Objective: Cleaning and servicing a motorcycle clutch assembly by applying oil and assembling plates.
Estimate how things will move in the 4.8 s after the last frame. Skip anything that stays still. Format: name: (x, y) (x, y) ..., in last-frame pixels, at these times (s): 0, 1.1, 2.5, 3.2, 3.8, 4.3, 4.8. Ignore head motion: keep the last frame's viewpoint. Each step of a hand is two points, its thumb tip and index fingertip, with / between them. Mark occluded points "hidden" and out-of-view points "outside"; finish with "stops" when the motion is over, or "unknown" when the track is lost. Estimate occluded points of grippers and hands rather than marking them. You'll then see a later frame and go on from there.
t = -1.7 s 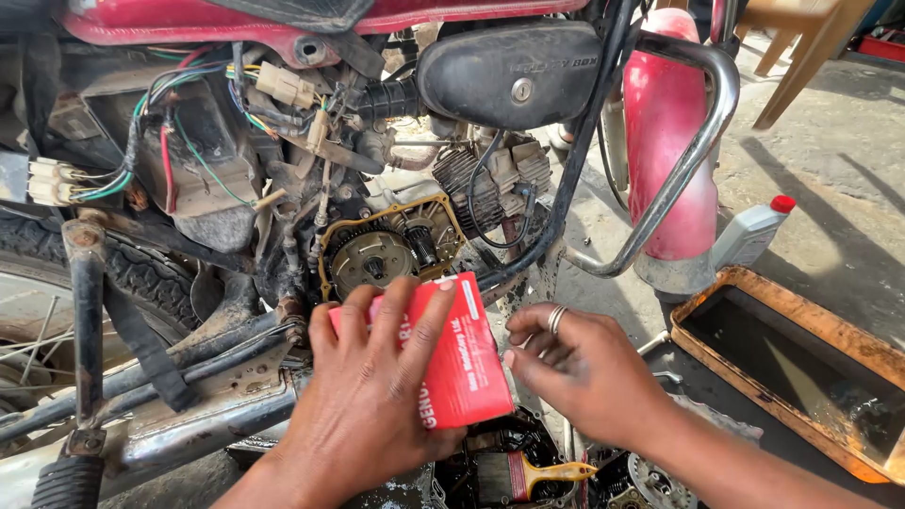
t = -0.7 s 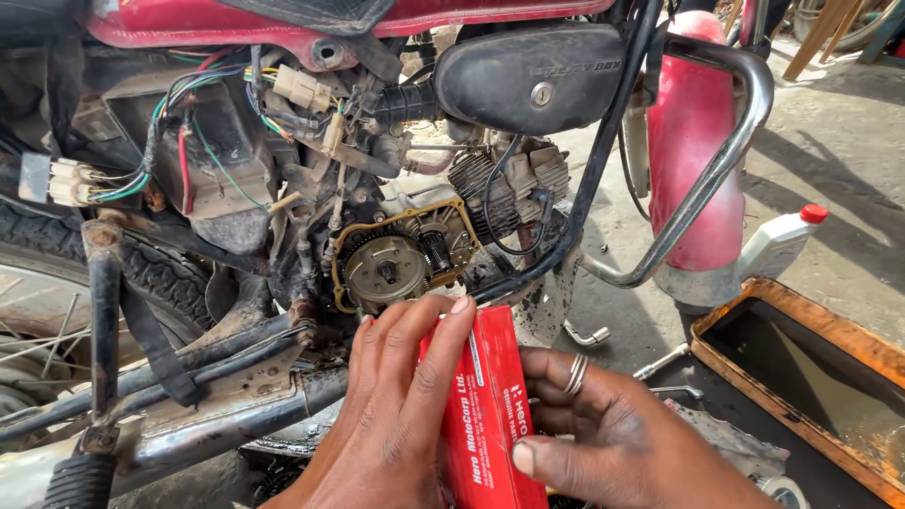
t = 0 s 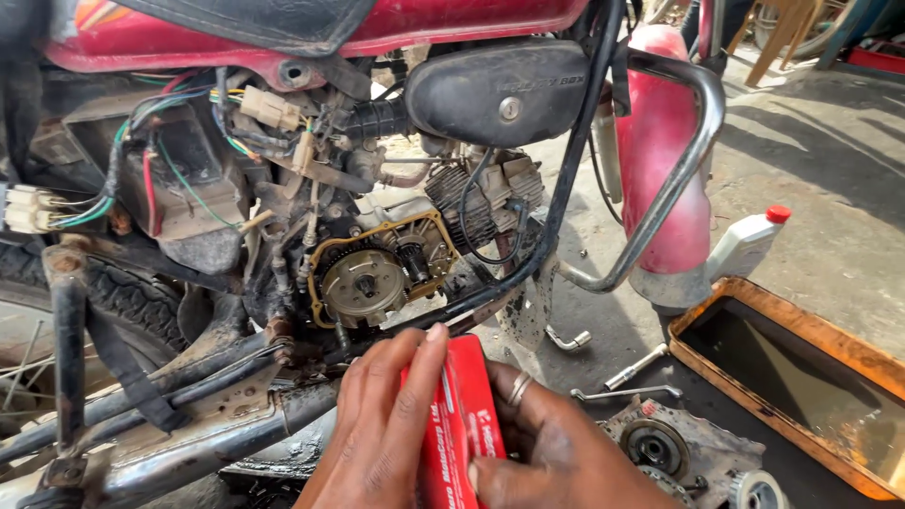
red Hero parts box: (452, 417) (466, 397) (434, 442) (461, 413) (456, 412) (461, 388) (449, 322)
stack of grey clutch friction plates: hidden (465, 400) (474, 432) (557, 448) (523, 412) (508, 363) (580, 341)
left hand: (458, 445)/(429, 327) outside/(406, 301) outside/(425, 361) (424, 475)/(403, 329) (457, 481)/(427, 327) (511, 494)/(434, 310) (553, 446)/(468, 261)
right hand: (481, 461)/(450, 370) (501, 354)/(489, 338) outside/(484, 476) (532, 379)/(482, 385) (480, 426)/(478, 393) (500, 405)/(479, 381) (530, 371)/(520, 333)

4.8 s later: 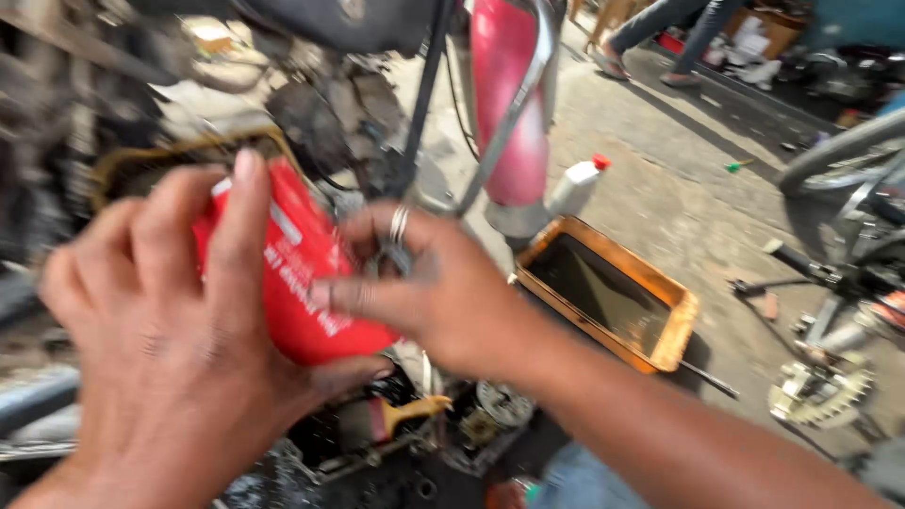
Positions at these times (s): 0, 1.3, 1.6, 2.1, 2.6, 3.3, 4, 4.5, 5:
red Hero parts box: (290, 269) (626, 415) stops
stack of grey clutch friction plates: (389, 262) (712, 342) (536, 257) (272, 318) (247, 403) (237, 485) (152, 477) (238, 437) (217, 378)
bunch of thin steel clutch plates: hidden (246, 383) hidden hidden hidden (196, 400) (246, 424) (409, 314) (400, 313)
left hand: (372, 373)/(239, 168) (272, 430)/(255, 317) (306, 399)/(290, 312) (213, 305)/(246, 304) (190, 386)/(219, 378) outside/(215, 494) (142, 478)/(161, 482) (237, 430)/(242, 417) (192, 400)/(208, 360)
right hand: (328, 294)/(328, 258) (716, 311)/(706, 301) (563, 232)/(530, 202) (322, 300)/(328, 269) (308, 381)/(305, 365) (271, 386)/(246, 349) (256, 381)/(253, 379) (414, 283)/(409, 268) (426, 269)/(420, 265)

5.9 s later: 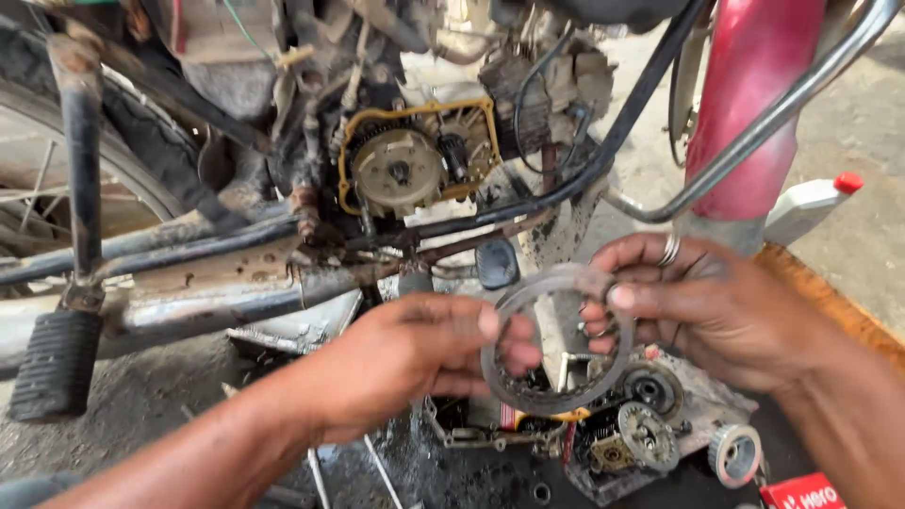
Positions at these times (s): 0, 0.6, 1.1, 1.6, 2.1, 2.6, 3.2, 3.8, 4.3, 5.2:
bunch of thin steel clutch plates: (557, 339) (503, 313) (500, 323) (506, 289) (513, 297) (510, 251) (533, 219) (518, 216) (518, 227) (550, 275)
dark grey rag: hidden hidden hidden hidden (510, 238) (546, 213) (504, 247) (535, 244) (540, 269) (661, 265)
left hand: (489, 319)/(515, 329) (469, 314)/(486, 306) (474, 319)/(482, 306) (481, 304)/(492, 288) (492, 283)/(504, 267) (504, 242)/(519, 225) (487, 251)/(498, 219) (483, 223)/(495, 212) (491, 227)/(503, 209) (519, 266)/(534, 251)
right hand: (619, 293)/(598, 275) (581, 320)/(559, 308) unknown

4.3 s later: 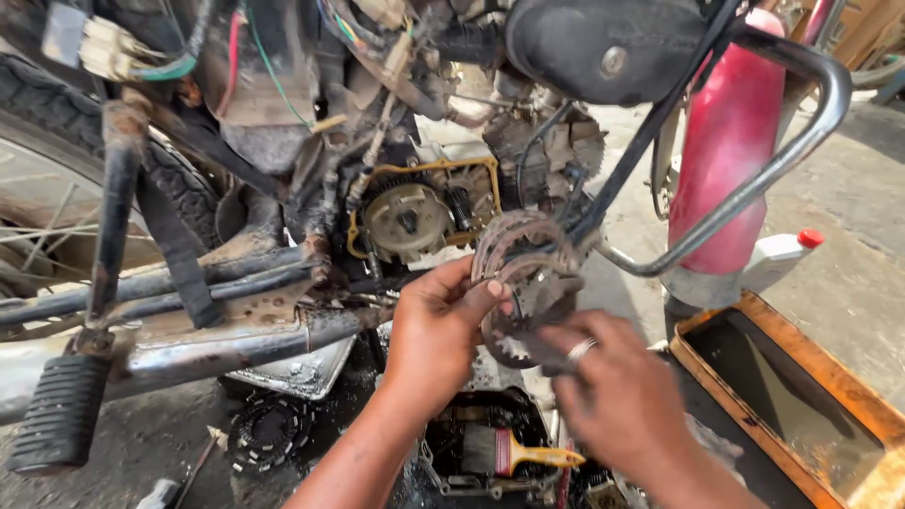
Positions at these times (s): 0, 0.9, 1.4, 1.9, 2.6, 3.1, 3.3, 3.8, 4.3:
bunch of thin steel clutch plates: (526, 287) (555, 331) (536, 288) (545, 301) (529, 314) (541, 390) (542, 353) (553, 391) (544, 344)
dark grey rag: (544, 325) (655, 326) (620, 393) (586, 420) (580, 367) (571, 352) (603, 438) (583, 357) (602, 427)
left hand: (501, 286)/(512, 270) (526, 323)/(539, 308) (508, 289)/(525, 276) (515, 303)/(529, 286) (513, 304)/(522, 292) (541, 360)/(554, 355) (527, 324)/(540, 320) (542, 365)/(552, 347) (506, 298)/(520, 291)
right hand: (566, 377)/(552, 325) (665, 305)/(657, 270) (621, 354)/(627, 330) (605, 353)/(607, 329) (603, 346)/(609, 319) (588, 367)/(583, 322) (599, 407)/(576, 366) (588, 352)/(573, 327) (602, 363)/(569, 340)

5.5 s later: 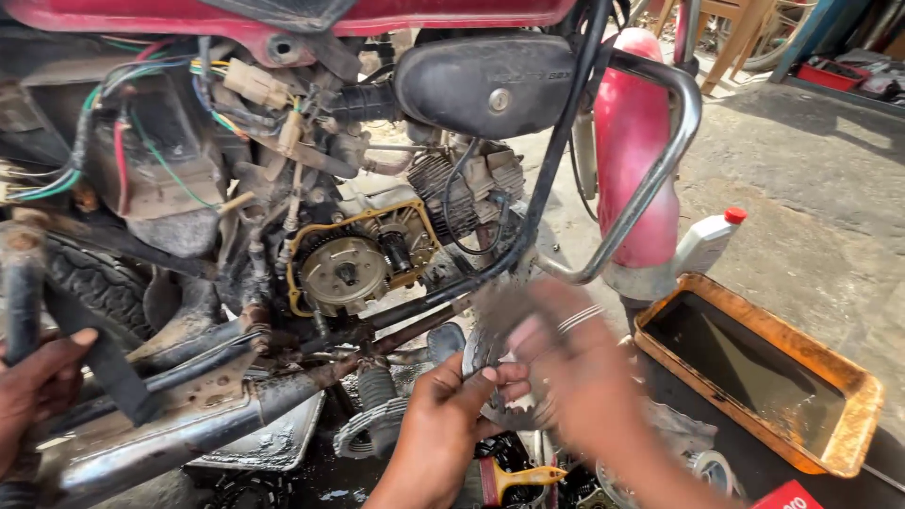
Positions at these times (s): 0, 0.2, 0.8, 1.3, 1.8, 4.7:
bunch of thin steel clutch plates: (502, 370) (521, 364) (486, 333) (481, 357) (508, 398) hidden
dark grey rag: (509, 314) (499, 342) (482, 453) (526, 324) (511, 321) hidden
left hand: (483, 377)/(502, 363) (470, 389)/(478, 367) (438, 333)/(461, 322) (446, 342)/(471, 330) (486, 370)/(506, 358) (395, 398)/(393, 375)
right hand: (539, 323)/(552, 286) (491, 412)/(461, 364) (520, 440)/(512, 415) (526, 371)/(538, 327) (529, 359)/(534, 307) outside

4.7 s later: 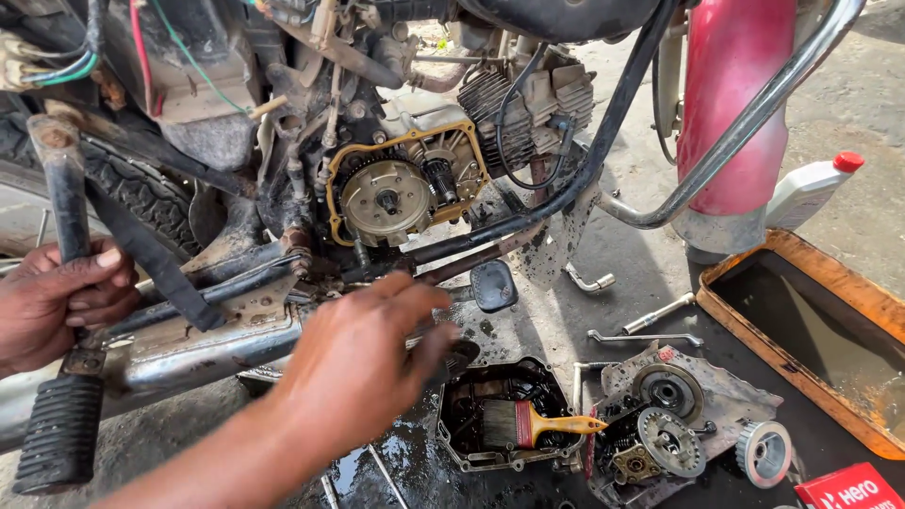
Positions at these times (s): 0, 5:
silver splined clutch hub: (765, 454) (720, 386)
right hand: outside/(463, 460) (751, 382)/(758, 375)

